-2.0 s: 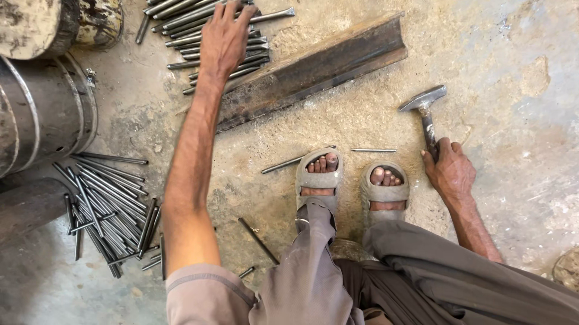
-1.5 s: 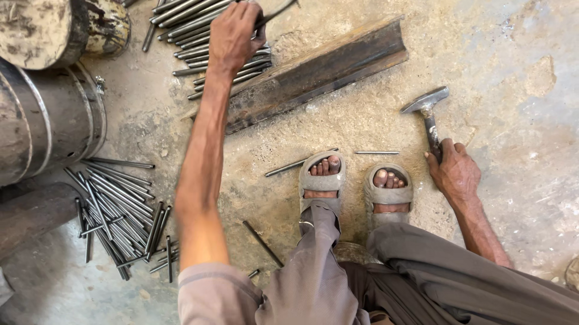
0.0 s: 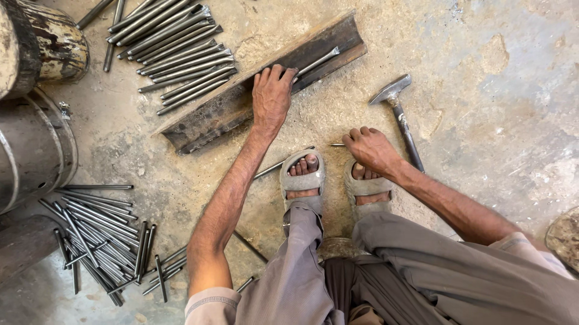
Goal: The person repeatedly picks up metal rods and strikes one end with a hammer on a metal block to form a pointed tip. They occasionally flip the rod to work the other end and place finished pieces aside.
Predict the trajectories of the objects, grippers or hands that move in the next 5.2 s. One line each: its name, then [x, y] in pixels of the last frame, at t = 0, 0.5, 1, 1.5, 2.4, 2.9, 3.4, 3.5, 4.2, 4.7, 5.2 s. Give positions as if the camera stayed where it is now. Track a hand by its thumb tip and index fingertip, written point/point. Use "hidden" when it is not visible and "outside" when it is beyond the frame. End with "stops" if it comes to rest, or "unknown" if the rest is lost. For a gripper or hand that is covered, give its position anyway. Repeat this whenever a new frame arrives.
hammer: [401, 119] [401, 119] [401, 119] [401, 119] [399, 114] [401, 117] [404, 116] [403, 116] [406, 114] [393, 116] [376, 66]
short pointed metal punch: [348, 144] [367, 70] [329, 41] [346, 51] [325, 39] [328, 42] [326, 45] [326, 45] [328, 46] [329, 43] [339, 42]
metal rod with flattened tip: [304, 70] [304, 70] [292, 79] stops
left hand: [292, 81]/[293, 69] [288, 80]/[293, 70] [325, 63]/[319, 41] [335, 73]/[331, 60] [327, 44]/[325, 29] [330, 51]/[324, 32] [328, 54]/[321, 33] [329, 55]/[322, 34] [328, 56]/[327, 36] [331, 52]/[326, 32] [325, 52]/[334, 29]
right hand: [354, 144]/[352, 139] [367, 71]/[370, 67] [330, 43]/[332, 31] [347, 59]/[354, 40] [401, 130]/[408, 127] [400, 144]/[413, 137] [404, 140]/[419, 136] [405, 139]/[420, 135] [410, 137]/[419, 136] [402, 135]/[399, 142] [410, 87]/[411, 100]

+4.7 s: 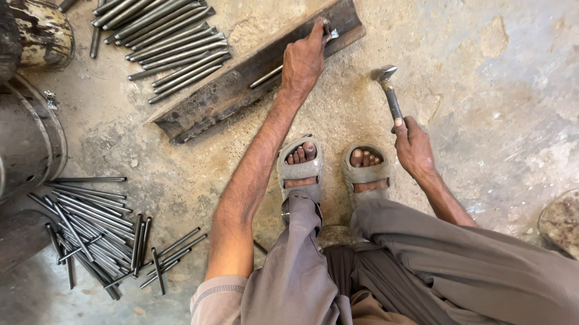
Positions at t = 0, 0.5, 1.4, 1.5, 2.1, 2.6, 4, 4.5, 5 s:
hammer: [392, 99] [377, 40] [368, 52] [381, 36] [415, 46] [373, 47] [368, 62] [360, 73] [336, 77]
short pointed metal punch: [326, 27] [332, 26] [332, 26] [334, 23] [333, 25] [331, 28] [343, 87] stops
metal rod with flattened tip: [288, 64] [288, 64] [288, 64] [288, 64] [288, 64] [288, 64] [297, 57] [300, 87] [288, 88]
left hand: [327, 36]/[322, 15] [321, 37]/[331, 12] [321, 33]/[330, 8] [321, 33]/[330, 9] [322, 33]/[333, 8] [321, 28]/[333, 2] [279, 73]/[265, 60] [285, 108]/[279, 101] [281, 110]/[276, 102]
right hand: [400, 121]/[396, 129] [410, 68]/[410, 83] [406, 71]/[408, 80] [407, 73]/[406, 86] [419, 63]/[420, 52] [404, 59]/[408, 74] [383, 88]/[379, 111] [380, 94]/[379, 112] [363, 96]/[366, 106]

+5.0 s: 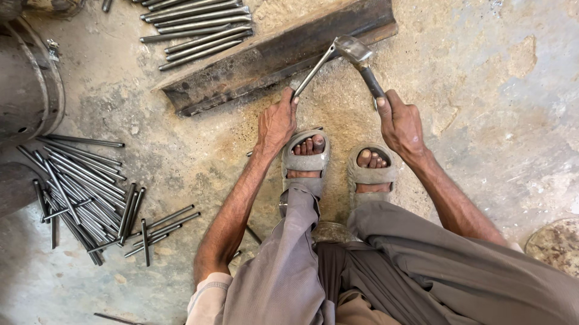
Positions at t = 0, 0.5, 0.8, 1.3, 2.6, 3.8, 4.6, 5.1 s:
hammer: [368, 77] [359, 75] [420, 77] [423, 84] [416, 78] [429, 79] [412, 96] [412, 96]
metal rod with flattened tip: [308, 79] [306, 81] [311, 78] [310, 78] [313, 76] [318, 77] outside hidden
left hand: [295, 100]/[291, 91] [295, 103]/[290, 91] [295, 104]/[291, 97] [294, 104]/[290, 95] [300, 99]/[294, 92] [308, 98]/[303, 99] [325, 103]/[324, 112] outside
right hand: [382, 99]/[382, 110] [374, 99]/[377, 109] [407, 104]/[398, 100] [400, 99]/[401, 86] [396, 102]/[389, 107] [425, 107]/[422, 116] outside [412, 80]/[433, 81]

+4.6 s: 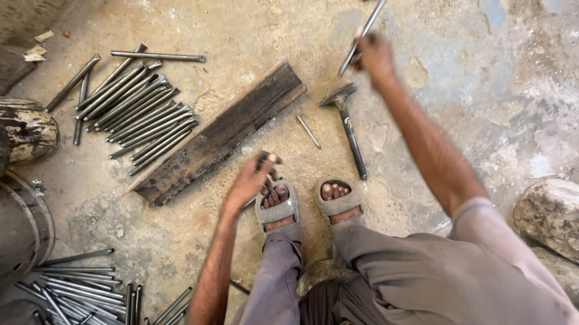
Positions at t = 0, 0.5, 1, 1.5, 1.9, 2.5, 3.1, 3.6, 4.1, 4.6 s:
short pointed metal punch: [309, 132] [309, 132] [309, 132] [309, 132] [309, 132] [311, 124] [307, 109] [301, 112] [300, 113] [288, 88]
metal rod with flattened tip: hidden hidden hidden [154, 111] [263, 121] [261, 116] [254, 120] stops
left hand: [272, 156]/[278, 163] [143, 108]/[129, 101] [159, 107]/[145, 93] [162, 113]/[148, 104] [254, 124]/[254, 116] [263, 116]/[258, 106] [251, 120]/[249, 109] [260, 120]/[245, 110] stops
right hand: [355, 37]/[354, 38] [340, 114]/[358, 110] [353, 150]/[367, 142] [353, 151]/[367, 144] [320, 148]/[329, 141] [320, 140]/[325, 136] [315, 127]/[318, 124] [311, 129]/[314, 127] [309, 130]/[313, 127] [287, 95]/[289, 89]

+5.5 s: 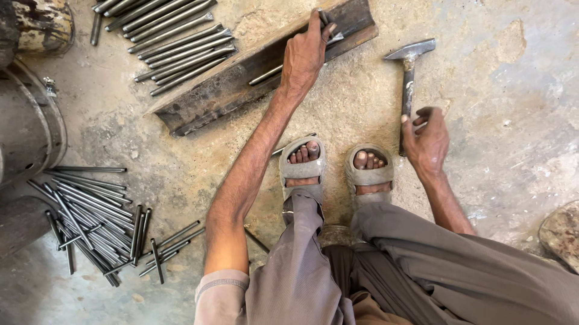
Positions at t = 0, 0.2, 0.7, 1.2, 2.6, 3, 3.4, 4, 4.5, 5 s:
hammer: [408, 88] [407, 88] [416, 86] [429, 84] [415, 24] [467, 14] [441, 30] [456, 8] [415, 16] [388, 10]
short pointed metal punch: [324, 20] [325, 18] [325, 20] [325, 20] [347, 14] [349, 14] [349, 15] [348, 16] [345, 13] [341, 12]
left hand: [330, 26]/[317, 5] [333, 27]/[320, 5] [330, 27]/[319, 5] [330, 29]/[318, 6] [331, 27]/[342, 0] [334, 24]/outside [334, 23]/outside [329, 27]/outside [329, 26]/outside [327, 20]/outside
right hand: [404, 118]/[420, 113] [395, 128]/[416, 120] [415, 121]/[427, 112] [429, 106]/[423, 114] [423, 64]/[432, 72] [448, 46]/[461, 35] [435, 61]/[441, 61] [444, 50]/[452, 43] [419, 52]/[436, 57] [415, 43]/[425, 58]

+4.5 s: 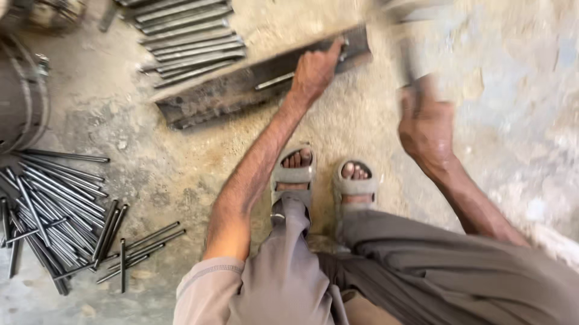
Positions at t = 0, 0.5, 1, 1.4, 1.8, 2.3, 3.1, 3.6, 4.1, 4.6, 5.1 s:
hammer: [407, 54] [386, 46] [429, 53] [436, 66] [393, 115] [375, 109] [374, 94] [383, 101] [343, 99] [362, 103] [378, 103]
short pointed metal punch: [345, 45] [343, 44] [341, 44] [330, 60] [344, 126] stops
metal rod with flattened tip: [295, 74] [295, 74] [295, 74] [295, 74] [298, 73] [305, 85] [301, 97] stops
left hand: [328, 54]/[342, 28] [328, 49]/[340, 27] [327, 48]/[338, 27] [339, 65]/[333, 57] [301, 92]/[292, 76] [284, 99]/[277, 92] [288, 114]/[285, 113] [286, 113]/[285, 112] [285, 114]/[284, 112] stops
right hand: [406, 84]/[418, 90] [404, 76]/[410, 89] [404, 74]/[407, 83] [431, 101]/[421, 117] [395, 137]/[391, 151] [377, 133]/[377, 146] [375, 121]/[376, 126] [370, 120]/[373, 124] [356, 122]/[365, 128] [368, 122]/[373, 133] [363, 117]/[366, 125]

